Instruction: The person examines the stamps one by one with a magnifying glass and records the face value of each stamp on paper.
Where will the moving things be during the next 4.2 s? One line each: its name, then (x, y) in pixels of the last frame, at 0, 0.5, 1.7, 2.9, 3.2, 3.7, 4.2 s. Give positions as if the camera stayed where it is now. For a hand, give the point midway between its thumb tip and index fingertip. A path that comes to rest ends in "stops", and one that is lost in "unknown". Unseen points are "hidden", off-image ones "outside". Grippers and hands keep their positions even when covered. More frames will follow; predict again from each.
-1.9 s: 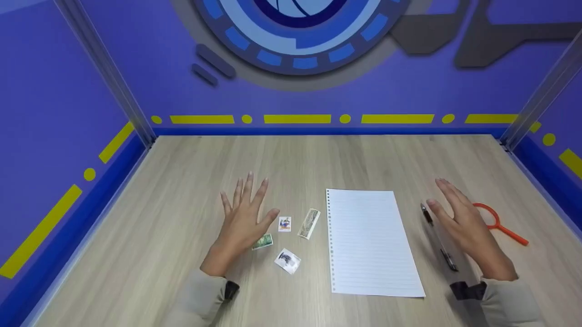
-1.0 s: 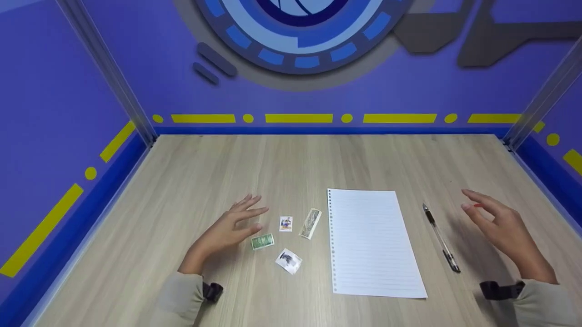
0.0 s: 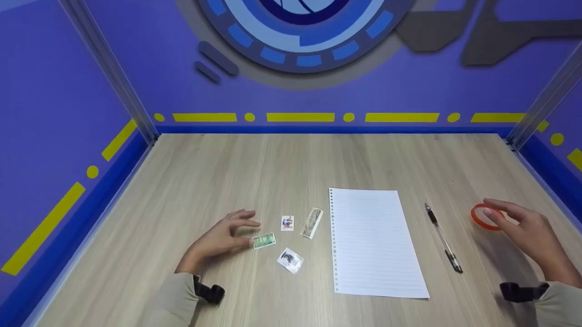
right hand: (485, 207) (486, 209) (505, 225) (501, 236) (502, 234) (501, 233) (493, 227)

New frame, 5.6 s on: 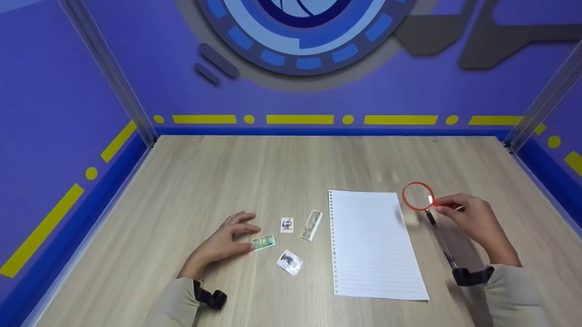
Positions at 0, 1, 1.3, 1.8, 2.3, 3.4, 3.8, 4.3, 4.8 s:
orange magnifying glass: (429, 201) (372, 199) (353, 200) (325, 208) (306, 219) (276, 239) (271, 244) (272, 244) (276, 238)
right hand: (439, 209) (382, 207) (364, 208) (337, 215) (318, 226) (288, 243) (284, 248) (284, 247) (288, 243)

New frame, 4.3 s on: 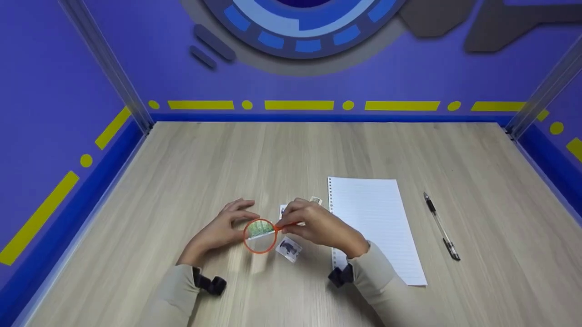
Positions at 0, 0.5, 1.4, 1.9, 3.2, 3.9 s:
orange magnifying glass: (271, 231) (275, 225) (302, 204) (329, 190) (413, 175) (453, 182)
right hand: (283, 235) (288, 230) (314, 211) (341, 199) (422, 186) (461, 193)

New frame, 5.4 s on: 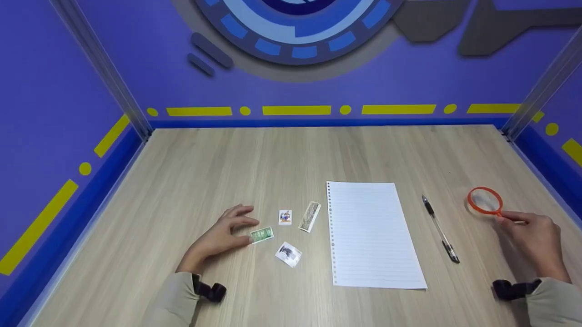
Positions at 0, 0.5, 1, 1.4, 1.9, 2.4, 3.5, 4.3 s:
left hand: (258, 235) (258, 235) (259, 236) (259, 235) (259, 233) (256, 220) (318, 214) (345, 243)
right hand: (499, 220) (501, 225) (501, 229) (501, 228) (509, 225) (504, 215) (463, 203) (448, 203)

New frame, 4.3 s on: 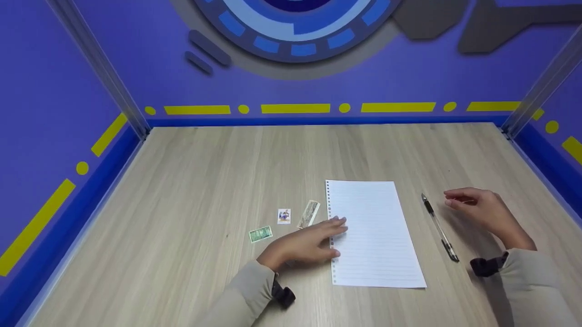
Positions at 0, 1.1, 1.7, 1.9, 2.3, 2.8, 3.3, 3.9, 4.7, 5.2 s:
black and clear pen: (439, 227) (439, 227) (440, 227) (439, 225) (438, 219) (433, 208) (427, 194) (436, 169) (388, 175) (374, 177)
right hand: (447, 201) (430, 210) (431, 211) (431, 207) (432, 198) (429, 190) (426, 181) (409, 179) (364, 185) (351, 189)

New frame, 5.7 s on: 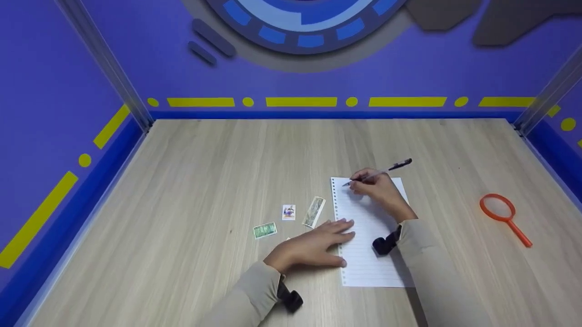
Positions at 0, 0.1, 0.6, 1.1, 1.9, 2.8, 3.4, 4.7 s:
black and clear pen: (377, 174) (377, 175) (382, 180) (381, 188) (384, 194) (385, 195) (389, 198) (391, 203)
right hand: (354, 186) (354, 188) (357, 195) (356, 202) (359, 209) (360, 210) (364, 212) (365, 215)

